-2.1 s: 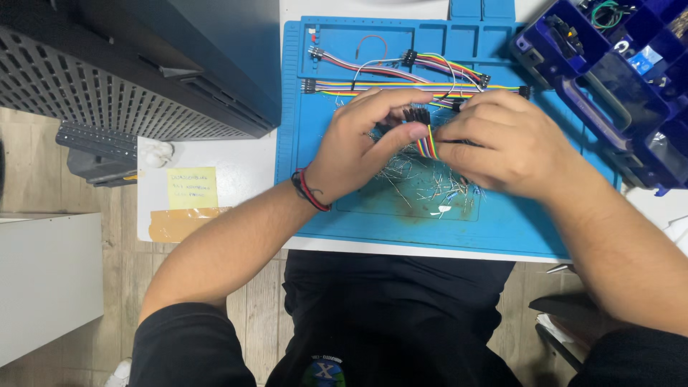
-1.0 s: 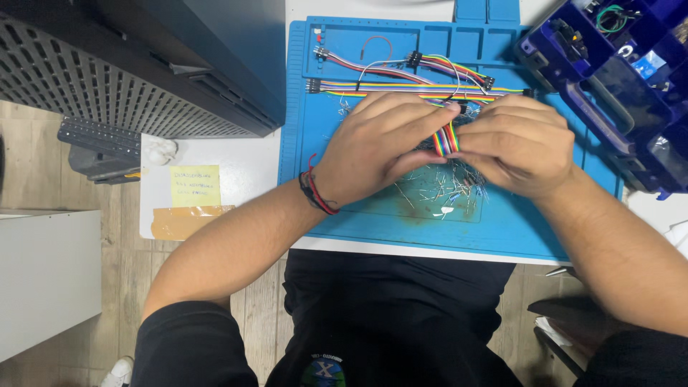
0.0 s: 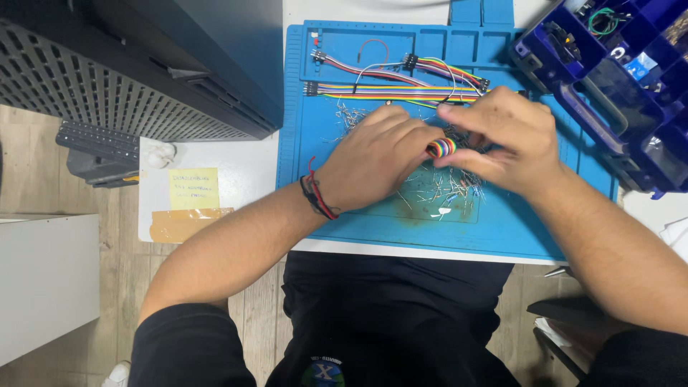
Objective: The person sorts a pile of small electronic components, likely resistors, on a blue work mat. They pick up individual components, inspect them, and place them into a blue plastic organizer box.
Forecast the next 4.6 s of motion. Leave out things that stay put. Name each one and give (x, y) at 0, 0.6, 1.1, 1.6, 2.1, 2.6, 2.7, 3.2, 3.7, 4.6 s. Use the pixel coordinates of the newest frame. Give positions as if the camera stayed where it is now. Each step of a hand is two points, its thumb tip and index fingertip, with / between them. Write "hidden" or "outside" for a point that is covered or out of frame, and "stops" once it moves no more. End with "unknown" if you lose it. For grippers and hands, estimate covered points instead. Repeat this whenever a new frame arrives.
wide rainbow ribbon cable: (442, 147) (450, 178) (458, 163) outside (672, 1) (661, 1) (658, 2) (663, 3) (657, 10) (657, 10)
left hand: (436, 153)/(433, 151) (444, 175)/(440, 172) (442, 177)/(453, 140) (432, 155)/(435, 126) (430, 148)/(430, 133) (430, 148)/(426, 138) (430, 146)/(426, 139) (428, 147)/(424, 140) (413, 127)/(413, 121) (380, 87)/(376, 42)
right hand: (437, 166)/(446, 114) (443, 174)/(433, 169) (449, 168)/(441, 159) outside outside/(675, 10) outside/(655, 18) (686, 10)/(662, 9) (687, 16)/(650, 3) (468, 89)/(460, 87) (464, 105)/(457, 104)

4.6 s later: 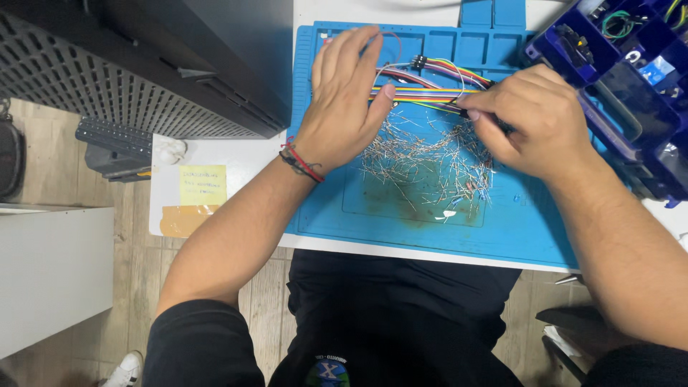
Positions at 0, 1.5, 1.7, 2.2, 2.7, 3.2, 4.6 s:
thin red wire: (389, 33) hidden hidden hidden hidden (444, 135) (448, 135)
left hand: (386, 86)/(383, 42) (416, 111)/(397, 47) (406, 115)/(383, 33) (399, 102)/(393, 66) (407, 108)/(401, 67) (445, 159)/(439, 162) (433, 138)/(447, 136)
right hand: (471, 106)/(464, 105) (463, 124)/(450, 125) (459, 122)/(449, 124) (457, 122)/(452, 122) (467, 110)/(461, 111) (450, 123)/(463, 125) (456, 136)/(455, 132)

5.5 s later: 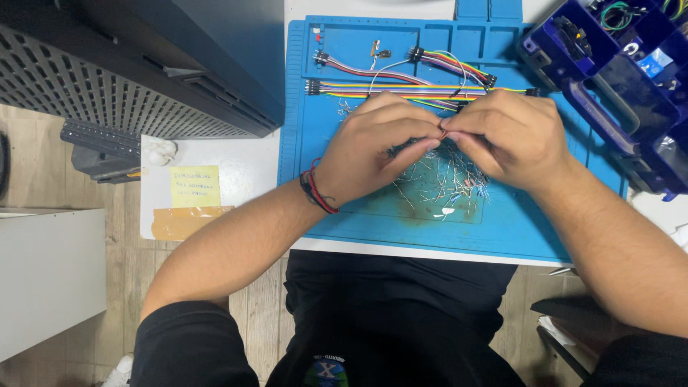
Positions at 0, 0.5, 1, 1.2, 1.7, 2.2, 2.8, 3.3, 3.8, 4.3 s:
thin red wire: (443, 131) (441, 128) (438, 127) (434, 126) (438, 127) (439, 134) (447, 138) (633, 10) (614, 12) (614, 15)
left hand: (439, 143)/(441, 138) (434, 135)/(435, 137) (432, 132)/(432, 133) (428, 124)/(429, 127) (433, 132)/(434, 128) (433, 135)/(435, 136) (441, 145)/(440, 123) (423, 129)/(429, 114) (403, 102)/(411, 99) (391, 90)/(401, 86)
right hand: (451, 126)/(448, 124) (451, 121)/(455, 113) (446, 125)/(445, 117) (438, 129)/(437, 125) (440, 129)/(438, 127) (441, 140)/(444, 131) (451, 135)/(445, 142) (641, 8)/(656, 16) (647, 39)/(612, 19) (636, 53)/(605, 27)

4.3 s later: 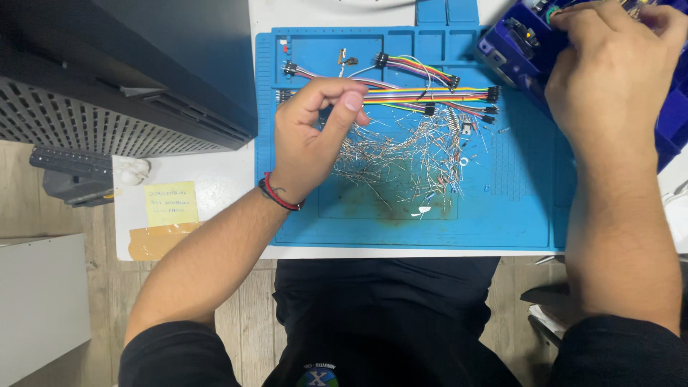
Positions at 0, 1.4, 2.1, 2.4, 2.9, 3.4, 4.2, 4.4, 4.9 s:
small dark component: (350, 61) (354, 50) (414, 124) (426, 122) (515, 25) hidden hidden hidden hidden
small orange and silver component: (342, 56) (342, 56) (342, 56) (342, 56) (342, 56) (345, 62) (426, 109) (428, 113) (473, 78)
left hand: (354, 97)/(364, 92) (366, 89)/(356, 54) (398, 151)/(419, 138) (400, 156)/(421, 131) (353, 91)/(343, 66) (358, 97)/(340, 84) (411, 201)/(420, 116) (413, 203)/(424, 122) (408, 175)/(403, 134)
right hand: (583, 49)/(553, 26) (549, 59)/(520, 44) (413, 137)/(422, 121) (438, 111)/(437, 119) (523, 27)/(526, 21) (521, 37)/(528, 0) (433, 122)/(452, 83) (431, 113)/(444, 109) (535, 37)/(548, 40)

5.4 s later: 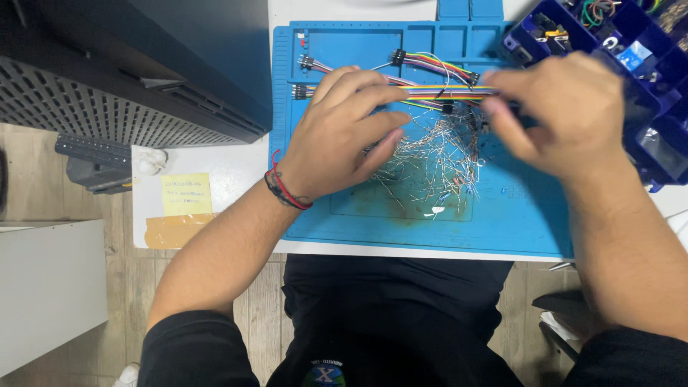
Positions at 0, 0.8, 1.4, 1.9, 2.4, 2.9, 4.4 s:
tiny component with wire leads: hidden (387, 125) (416, 126) (426, 130) (425, 133) (432, 136) (426, 139)
left hand: (402, 130)/(403, 122) (383, 117)/(372, 128) (408, 124)/(411, 127) (412, 128)/(420, 127) (419, 138)/(419, 137) (427, 150)/(431, 134) (420, 141)/(428, 136)
right hand: (488, 96)/(488, 79) (449, 125)/(446, 121) (422, 151)/(430, 125) (430, 127)/(440, 127) (431, 134)/(445, 136) (432, 134)/(442, 138) (432, 136)/(436, 135)

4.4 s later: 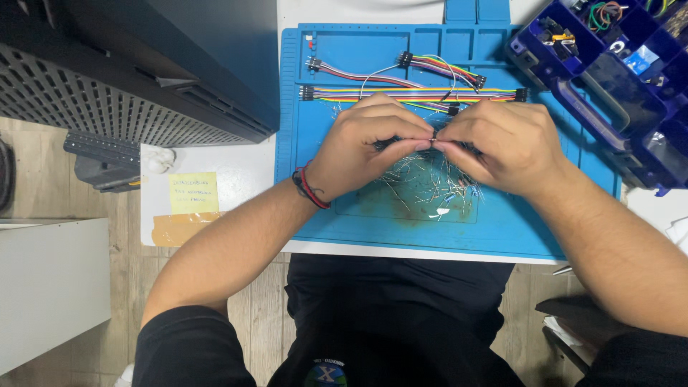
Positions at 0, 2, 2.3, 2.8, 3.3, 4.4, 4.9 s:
left hand: (427, 143)/(435, 138) (408, 121)/(417, 103) (373, 115)/(370, 112) (386, 123)/(379, 127) (391, 125)/(382, 116) (388, 98)/(388, 105) (376, 86)/(379, 96)
right hand: (439, 139)/(443, 138) (610, 30)/(618, 62) (486, 96)/(506, 109) (495, 92)/(513, 103) (494, 93)/(513, 106) (492, 99)/(509, 108) (463, 113)/(474, 103)

